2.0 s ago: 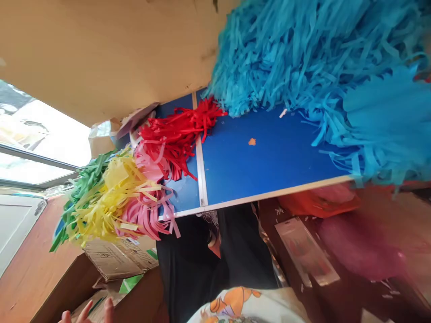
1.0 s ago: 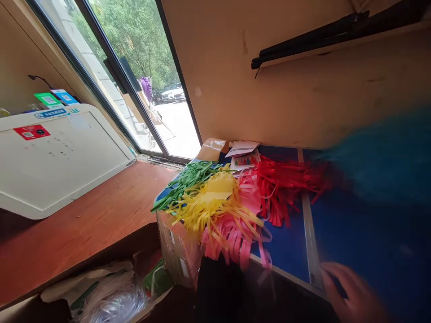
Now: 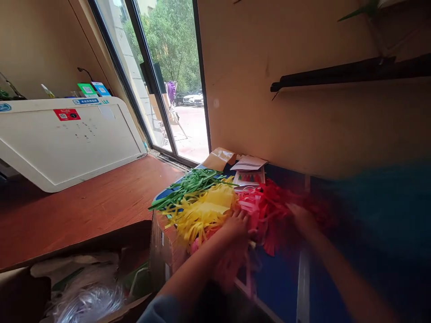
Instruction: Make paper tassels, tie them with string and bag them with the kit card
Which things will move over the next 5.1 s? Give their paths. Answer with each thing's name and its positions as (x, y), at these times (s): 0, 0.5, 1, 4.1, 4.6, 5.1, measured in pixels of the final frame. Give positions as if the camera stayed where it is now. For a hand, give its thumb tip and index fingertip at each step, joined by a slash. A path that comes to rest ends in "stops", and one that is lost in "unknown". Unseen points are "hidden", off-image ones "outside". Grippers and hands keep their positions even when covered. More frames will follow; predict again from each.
red fringed paper bundle: (279, 211) (289, 207) (293, 169) (305, 172) stops
left hand: (256, 230)/(251, 217) (249, 207)/(242, 197) (247, 208)/(240, 196) unknown
right hand: (289, 213)/(283, 204) (294, 211)/(294, 205) (301, 162)/(306, 161) unknown

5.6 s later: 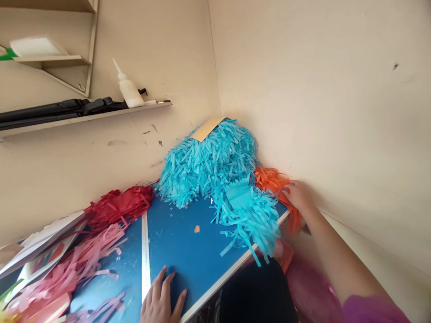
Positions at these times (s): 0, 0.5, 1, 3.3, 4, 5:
orange fringed paper sheet: hidden hidden hidden (275, 184) outside outside
left hand: (179, 288)/(173, 274) (178, 289)/(174, 272) (237, 257)/(235, 243) (283, 192)/(280, 185) unknown
right hand: (283, 190)/(284, 186) (275, 193)/(272, 190) (288, 195)/(288, 191) unknown

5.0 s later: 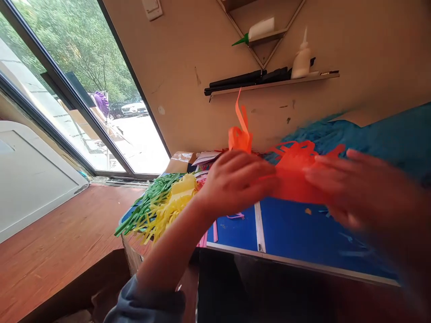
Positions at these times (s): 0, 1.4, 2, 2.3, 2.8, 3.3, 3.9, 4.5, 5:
orange fringed paper sheet: (283, 179) (258, 224) (257, 225) (256, 225) (253, 221) (263, 228) (265, 240) (270, 233) (263, 239)
left hand: (266, 177)/(273, 179) (225, 213)/(216, 203) (232, 219)/(226, 214) (236, 223)/(230, 210) (274, 261)/(267, 232) (276, 267)/(267, 232) (262, 268)/(261, 246) (273, 250)/(264, 241) (258, 252)/(257, 248)
right hand: (313, 188)/(292, 179) (277, 240)/(271, 239) (277, 239)/(271, 239) (277, 239)/(271, 239) (255, 232)/(253, 222) unknown

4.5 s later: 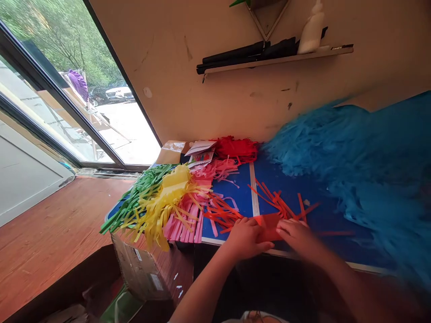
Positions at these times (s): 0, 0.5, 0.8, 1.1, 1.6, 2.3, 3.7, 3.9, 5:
orange fringed paper sheet: (268, 227) (261, 234) (267, 234) (272, 240) (270, 229) (268, 226) (268, 228) (270, 237) (266, 228)
left hand: (272, 245)/(262, 236) (256, 247)/(254, 243) (272, 258)/(270, 240) (268, 261)/(266, 241) (254, 230)/(254, 234) (260, 221)/(250, 223) (255, 225)/(256, 227) (260, 250)/(261, 248) (249, 225)/(248, 224)
right hand: (278, 226)/(280, 236) (278, 255)/(266, 251) (286, 252)/(273, 246) (300, 254)/(284, 249) (282, 229)/(280, 233) (278, 218)/(281, 223) (280, 223)/(279, 227) (286, 251)/(280, 252) (281, 223)/(279, 226)

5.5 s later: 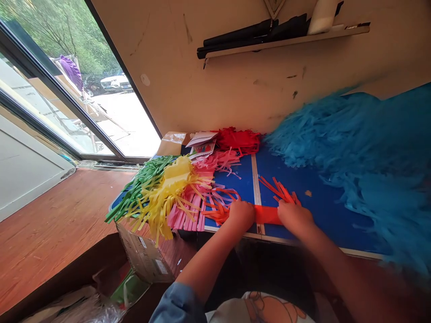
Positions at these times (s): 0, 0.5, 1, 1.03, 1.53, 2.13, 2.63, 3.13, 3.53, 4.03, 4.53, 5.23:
orange fringed paper sheet: (266, 214) (265, 212) (268, 214) (268, 215) (270, 214) (257, 211) (266, 215) (273, 216) (267, 212) (264, 218) (264, 227) (267, 227)
left hand: (253, 216)/(250, 209) (252, 208)/(249, 201) (278, 248)/(267, 213) (275, 247)/(265, 213) (275, 230)/(266, 203) (266, 248)/(269, 214) (269, 252)/(267, 215) (269, 251)/(268, 215) (262, 235)/(265, 218) (266, 233)/(260, 226) (261, 243)/(258, 234) (263, 245)/(261, 230)

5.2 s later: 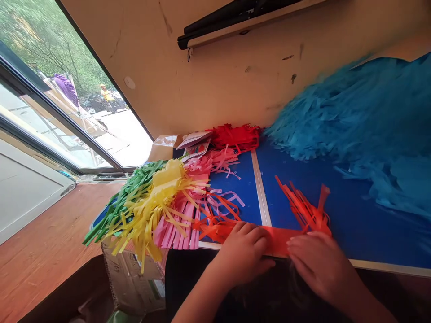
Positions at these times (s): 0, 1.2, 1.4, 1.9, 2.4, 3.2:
orange fringed paper sheet: (277, 240) (269, 232) (272, 231) (273, 231) (273, 231) (274, 245)
left hand: (275, 266)/(270, 245) (253, 223)/(247, 221) (262, 228)/(262, 218) (272, 277)/(260, 227) (267, 272)/(260, 228) (262, 257)/(262, 247)
right hand: (298, 250)/(287, 254) (290, 223)/(296, 231) (293, 222)/(293, 223) (298, 217)/(302, 224) (271, 256)/(283, 219) (293, 257)/(281, 244)

